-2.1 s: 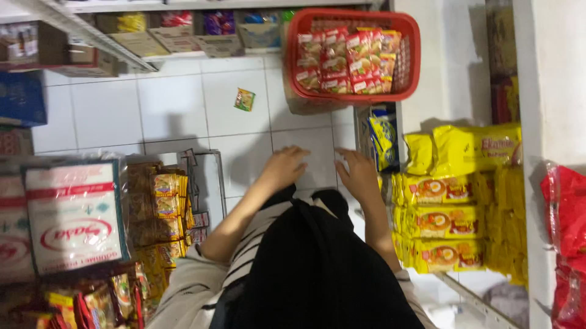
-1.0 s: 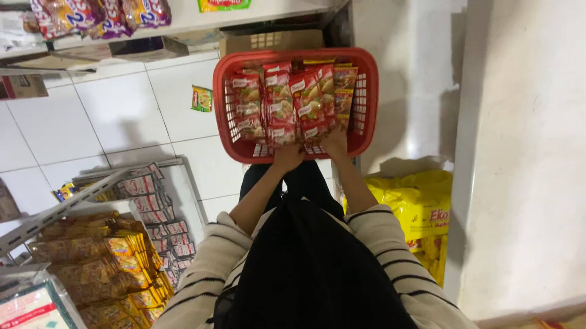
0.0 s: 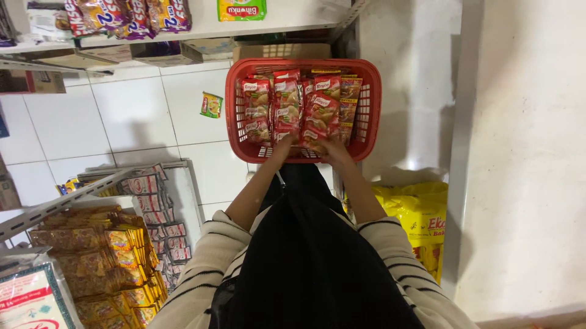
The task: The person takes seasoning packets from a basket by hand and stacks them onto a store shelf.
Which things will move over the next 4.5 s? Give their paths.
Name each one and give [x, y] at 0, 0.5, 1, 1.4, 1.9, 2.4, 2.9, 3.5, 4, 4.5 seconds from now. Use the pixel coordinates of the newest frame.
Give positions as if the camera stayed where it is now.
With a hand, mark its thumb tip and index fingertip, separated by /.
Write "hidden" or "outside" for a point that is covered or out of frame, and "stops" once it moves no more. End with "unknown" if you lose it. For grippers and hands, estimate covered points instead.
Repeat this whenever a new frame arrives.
red Royco seasoning sachet strip: [318, 115] [296, 161] [168, 279] outside outside outside outside outside outside outside
left hand: [296, 130]/[297, 132] [287, 147]/[307, 141] [155, 258]/[176, 222] outside outside outside outside outside outside outside
right hand: [317, 137]/[327, 131] [311, 193]/[319, 160] [181, 291]/[149, 274] outside outside outside outside outside outside outside

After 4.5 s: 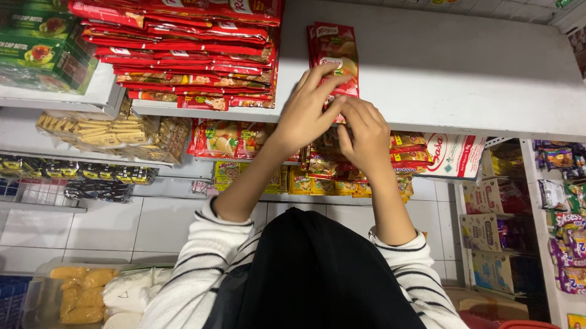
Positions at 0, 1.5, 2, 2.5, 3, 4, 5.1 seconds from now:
red Royco seasoning sachet strip: [335, 69] [326, 112] stops
left hand: [342, 99]/[347, 76] [327, 189]/[325, 165] [495, 293]/[498, 272] outside outside outside outside
right hand: [342, 123]/[340, 102] [379, 233]/[388, 217] outside outside outside outside outside

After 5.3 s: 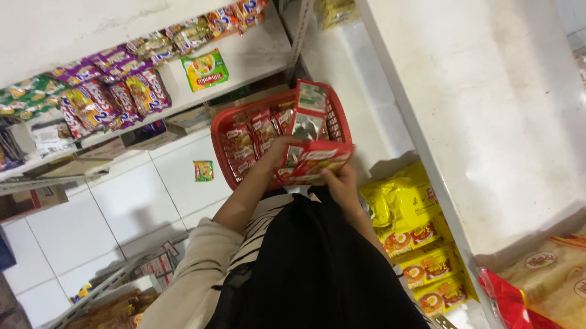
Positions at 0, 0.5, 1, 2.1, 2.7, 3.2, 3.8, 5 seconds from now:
red Royco seasoning sachet strip: [311, 146] [350, 159] [355, 200] outside outside outside hidden hidden
left hand: [298, 137]/[307, 140] [356, 195]/[361, 170] [381, 257]/[375, 225] outside outside outside outside [314, 218]/[312, 209]
right hand: [323, 171]/[321, 169] [388, 177]/[403, 155] [405, 291]/[434, 269] outside outside outside outside [320, 241]/[319, 227]

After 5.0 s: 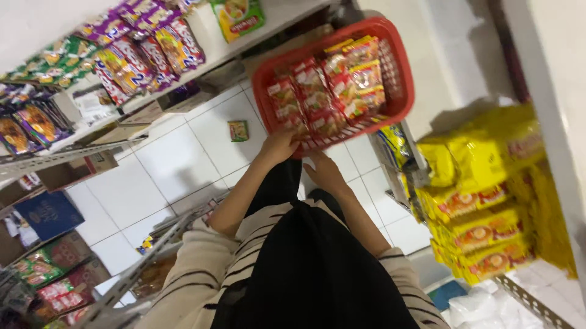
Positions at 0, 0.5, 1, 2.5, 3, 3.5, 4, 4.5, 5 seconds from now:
red Royco seasoning sachet strip: [287, 107] [289, 113] [286, 121] [362, 265] outside outside outside outside outside
left hand: [299, 140]/[299, 130] [293, 100]/[290, 74] [287, 105]/[287, 95] [334, 241]/[365, 227] outside outside outside outside outside
right hand: [305, 164]/[304, 149] [292, 136]/[299, 111] [305, 138]/[299, 129] [376, 290]/[370, 255] outside outside outside outside outside

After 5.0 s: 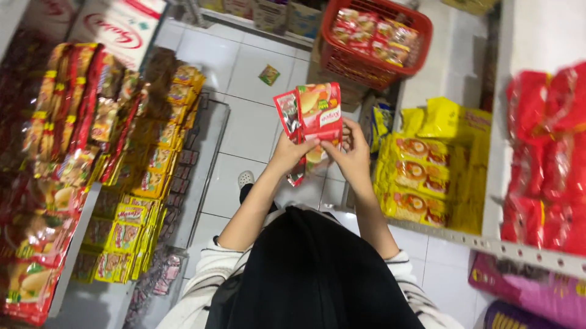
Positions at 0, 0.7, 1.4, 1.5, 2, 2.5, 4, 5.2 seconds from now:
red Royco seasoning sachet strip: [313, 126] [344, 170] [333, 134] [325, 138] [310, 135] [304, 136] [312, 139] [348, 122]
left hand: [315, 139]/[313, 119] [332, 154]/[339, 144] [307, 112]/[337, 115] [307, 109]/[337, 110] [315, 133]/[323, 126] [303, 158]/[304, 143] [302, 173]/[304, 164] [271, 167]/[273, 162]
right hand: [325, 143]/[339, 117] [392, 151]/[360, 148] [347, 163]/[364, 116] [342, 167]/[356, 119] [329, 149]/[338, 130] [307, 121]/[302, 118] [323, 102]/[322, 96] [416, 79]/[418, 67]

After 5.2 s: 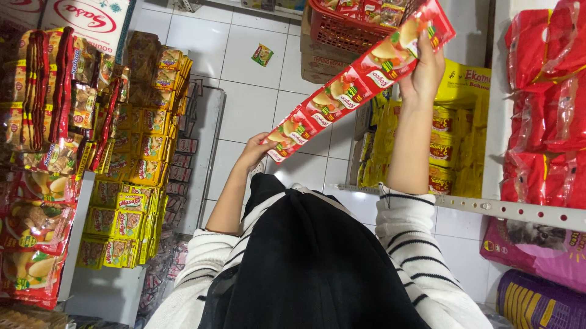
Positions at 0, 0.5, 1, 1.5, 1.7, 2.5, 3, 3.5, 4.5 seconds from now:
red Royco seasoning sachet strip: [353, 89] [337, 88] [302, 124] [302, 119] [313, 123] [307, 134] [312, 124] [336, 129] [330, 126]
left hand: [275, 143]/[277, 138] [250, 125]/[252, 122] [284, 84]/[320, 93] [287, 96]/[316, 74] [294, 109]/[330, 89] [287, 91]/[319, 82] [293, 83]/[328, 63] [328, 122]/[355, 110] [327, 122]/[342, 105]
right hand: [424, 33]/[426, 20] [407, 45]/[399, 35] [301, 156]/[298, 145] [315, 154]/[307, 143] [330, 126]/[330, 113] [334, 181]/[334, 145] [333, 154]/[339, 132] [341, 107]/[354, 97] [375, 93]/[369, 57]

